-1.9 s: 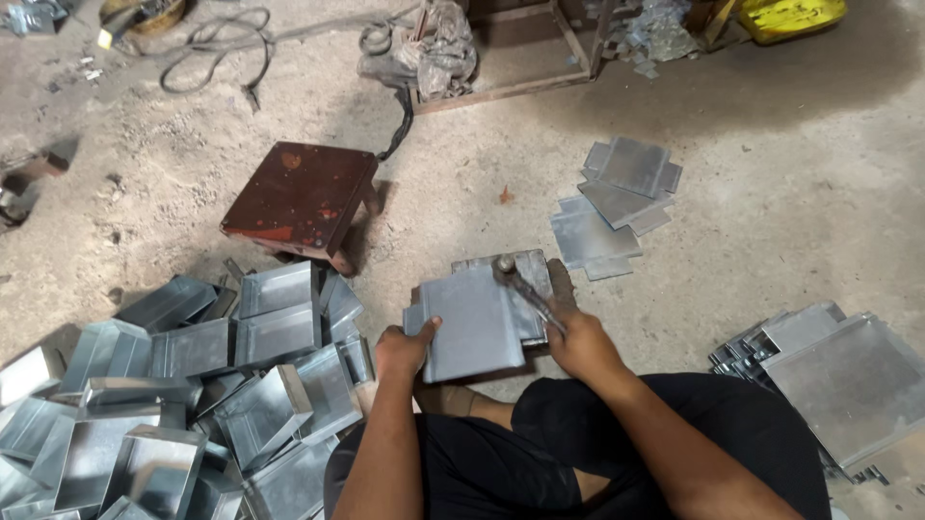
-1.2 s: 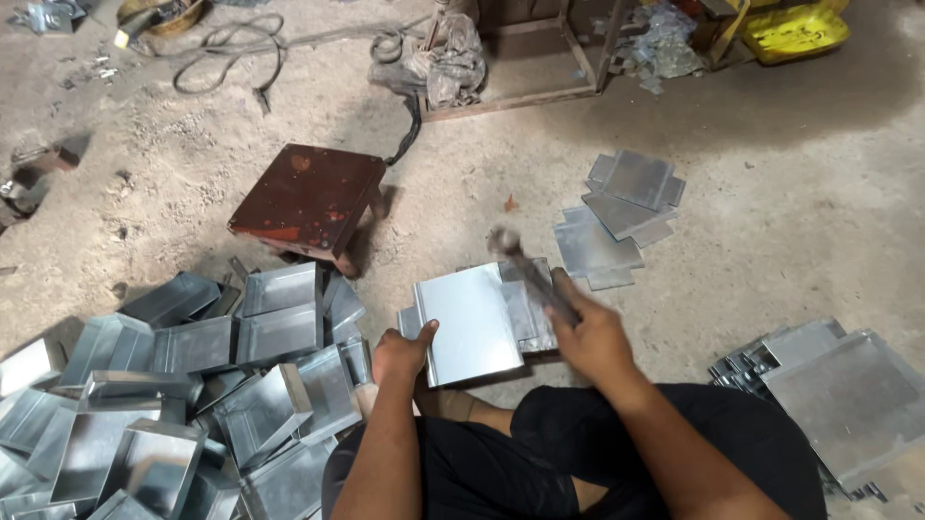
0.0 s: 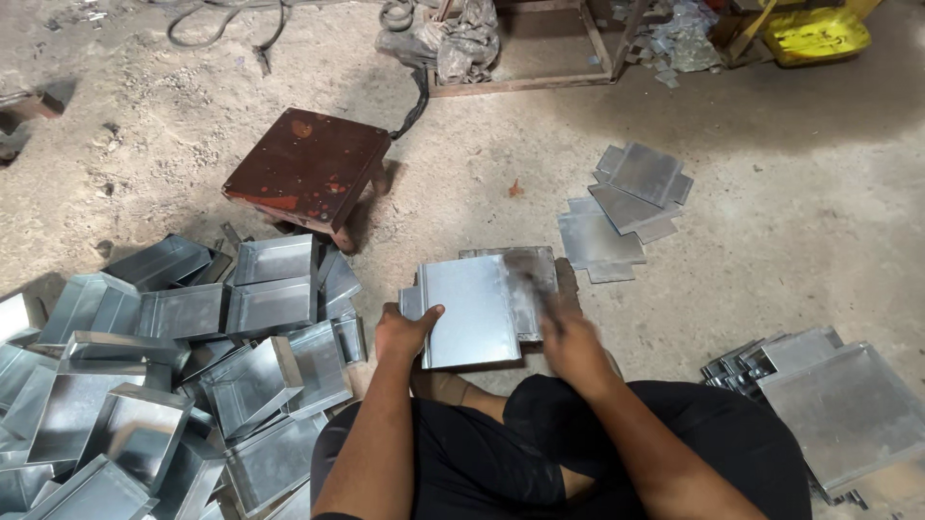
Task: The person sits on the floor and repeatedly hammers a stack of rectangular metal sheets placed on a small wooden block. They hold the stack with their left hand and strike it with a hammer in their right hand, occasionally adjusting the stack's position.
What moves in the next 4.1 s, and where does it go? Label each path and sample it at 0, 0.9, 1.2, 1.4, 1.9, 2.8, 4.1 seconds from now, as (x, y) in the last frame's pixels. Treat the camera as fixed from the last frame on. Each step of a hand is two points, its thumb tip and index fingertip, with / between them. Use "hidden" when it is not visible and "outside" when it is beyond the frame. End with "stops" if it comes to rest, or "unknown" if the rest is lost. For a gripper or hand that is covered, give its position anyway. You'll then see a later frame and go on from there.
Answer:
ball-peen hammer: (538, 283) (661, 194) (528, 286) (581, 217) (539, 258) (813, 228) (832, 267)
left hand: (444, 311)/(396, 311) (436, 297)/(393, 307) (437, 299)/(395, 312) (436, 299)/(394, 312) (433, 290)/(390, 304) stops
right hand: (550, 293)/(560, 269) (620, 248)/(637, 215) (532, 313)/(532, 282) (580, 271)/(600, 240) (549, 296)/(554, 274) (707, 286)/(715, 243) (671, 304)/(696, 265)

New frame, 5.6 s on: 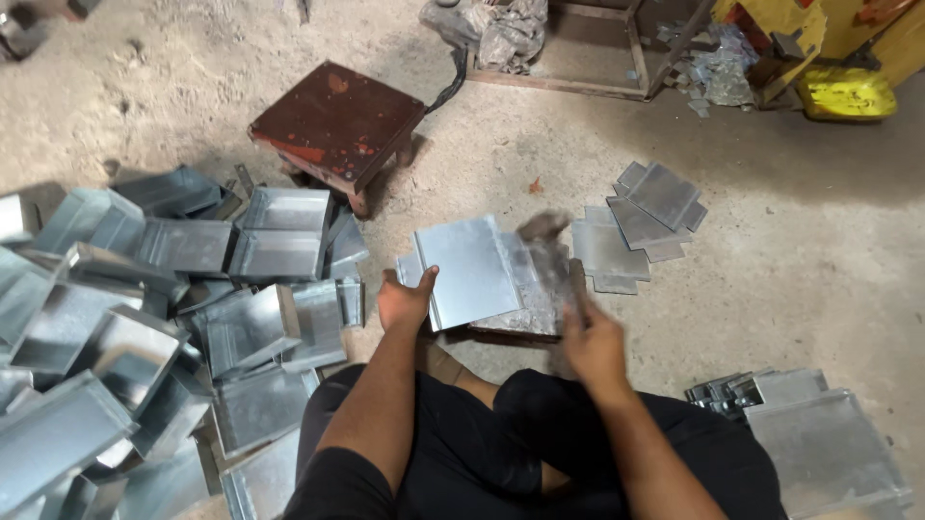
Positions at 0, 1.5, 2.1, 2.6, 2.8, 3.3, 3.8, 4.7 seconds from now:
ball-peen hammer: (554, 260) (705, 236) (720, 239) (610, 232) (725, 302) (703, 248) (625, 240) (543, 310)
right hand: (564, 312)/(577, 295) (647, 290)/(652, 268) (671, 293)/(666, 272) (606, 289)/(621, 264) (668, 360)/(669, 313) (654, 306)/(659, 281) (616, 299)/(630, 275) (557, 339)/(560, 320)

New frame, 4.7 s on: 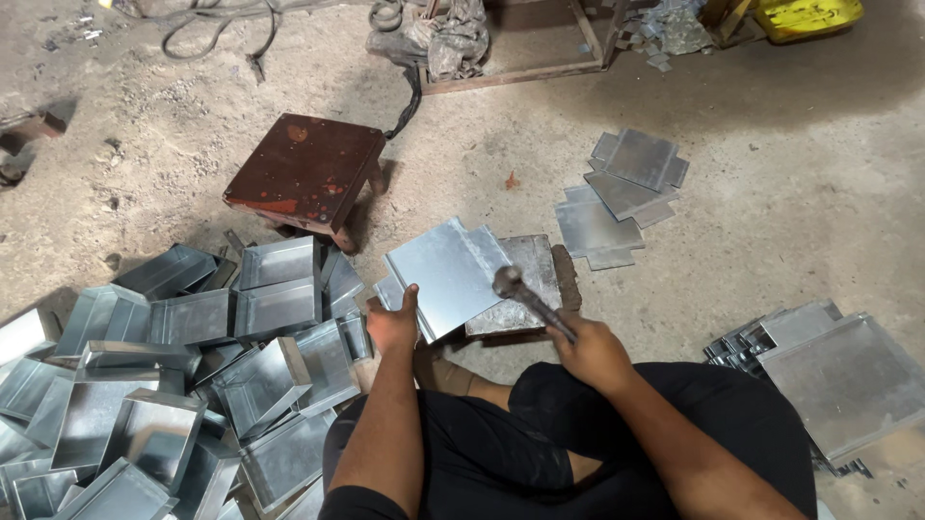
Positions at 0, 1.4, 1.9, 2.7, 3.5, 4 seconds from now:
ball-peen hammer: (530, 300) (616, 217) (552, 249) (680, 214) (530, 277) (537, 288)
notched metal sheet stack: (445, 279) (468, 312) (462, 323) (480, 285) (456, 275) (453, 278)
left hand: (417, 288)/(375, 300) (434, 306)/(400, 300) (420, 305)/(410, 315) (402, 307)/(409, 283) (420, 287)/(395, 290) (419, 289)/(393, 294)
right hand: (549, 326)/(549, 306) (605, 274)/(615, 246) (562, 282)/(571, 264) (646, 249)/(650, 249) (550, 306)/(550, 283) (558, 316)/(557, 291)

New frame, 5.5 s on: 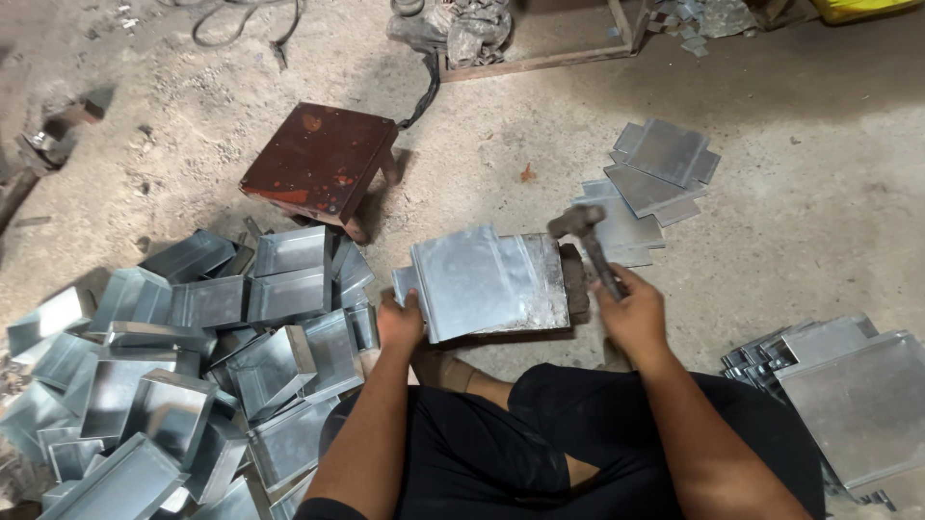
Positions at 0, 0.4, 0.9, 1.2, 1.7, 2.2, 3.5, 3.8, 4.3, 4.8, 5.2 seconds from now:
ball-peen hammer: (594, 251) (640, 235) (626, 238) (602, 235) (525, 262) (538, 253) (591, 243) (785, 276) (550, 237) (542, 248) (624, 247)
notched metal sheet stack: (467, 283) (522, 286) (492, 297) (492, 305) (508, 319) (500, 311) (480, 288) (484, 297) (480, 303) stops
left hand: (413, 287)/(396, 290) (429, 292)/(419, 299) (443, 307)/(427, 307) (443, 310)/(442, 318) (460, 315)/(451, 321) (446, 308)/(440, 314) (437, 302)/(424, 313) (440, 290)/(419, 284) (437, 286)/(412, 289) stops
right hand: (594, 286)/(602, 267) (626, 271)/(631, 255) (618, 275)/(624, 260) (603, 270)/(613, 252) (540, 297)/(545, 280) (551, 288)/(558, 267) (592, 281)/(602, 253) (701, 305)/(719, 282) (569, 278)/(585, 235) (553, 282)/(558, 250) (586, 274)/(598, 247)

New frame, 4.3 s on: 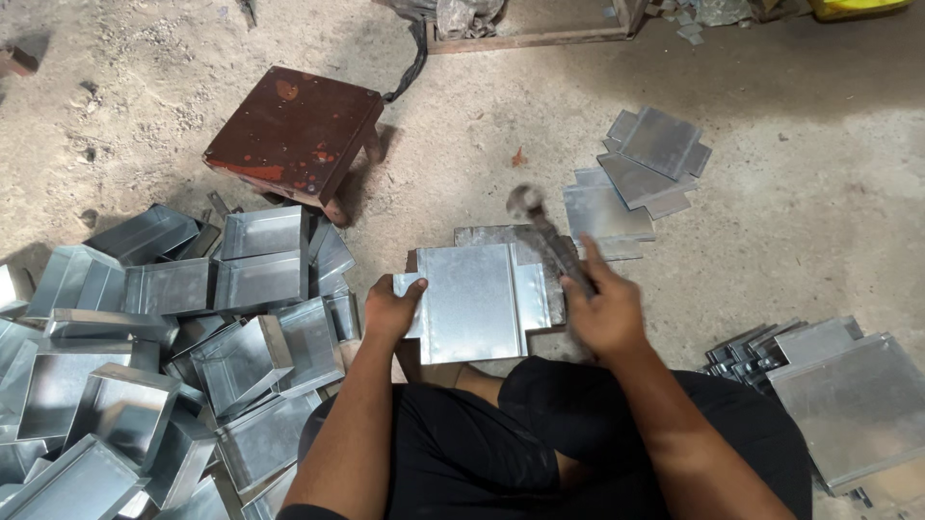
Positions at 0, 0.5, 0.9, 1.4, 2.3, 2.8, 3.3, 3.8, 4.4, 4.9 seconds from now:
ball-peen hammer: (551, 237) (540, 247) (633, 253) (764, 233) (553, 244) (539, 265) (551, 260) (688, 290) (753, 292) (901, 182)
right hand: (570, 281)/(587, 236) (550, 284)/(557, 251) (592, 279)/(605, 252) (656, 280)/(678, 244) (560, 278)/(572, 246) (552, 297)/(556, 260) (559, 298)/(562, 265) (606, 296)/(621, 266) (641, 299)/(652, 254) (738, 279)/(738, 232)

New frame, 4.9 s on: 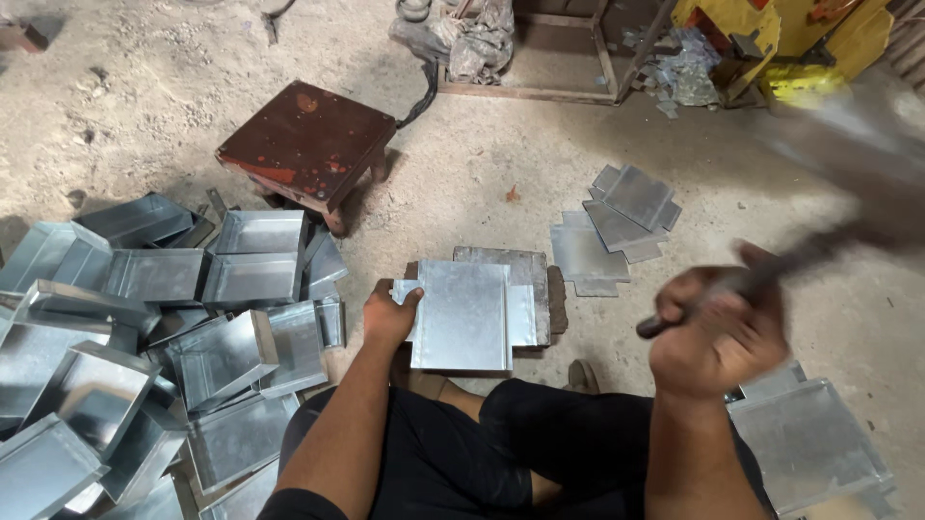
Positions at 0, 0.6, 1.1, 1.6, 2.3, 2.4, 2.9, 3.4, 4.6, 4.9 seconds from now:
ball-peen hammer: (831, 238) (847, 246) (607, 223) (541, 282) (576, 244) (673, 216) (553, 257) (521, 314) (559, 312) (666, 222)
right hand: (707, 306)/(709, 268) (725, 296)/(743, 258) (599, 284)/(603, 266) (549, 318)/(558, 307) (570, 302)/(582, 277) (639, 291)/(648, 268) (562, 313)/(580, 286) (534, 349)/(542, 320) (557, 341)/(569, 319) (642, 305)/(658, 276)

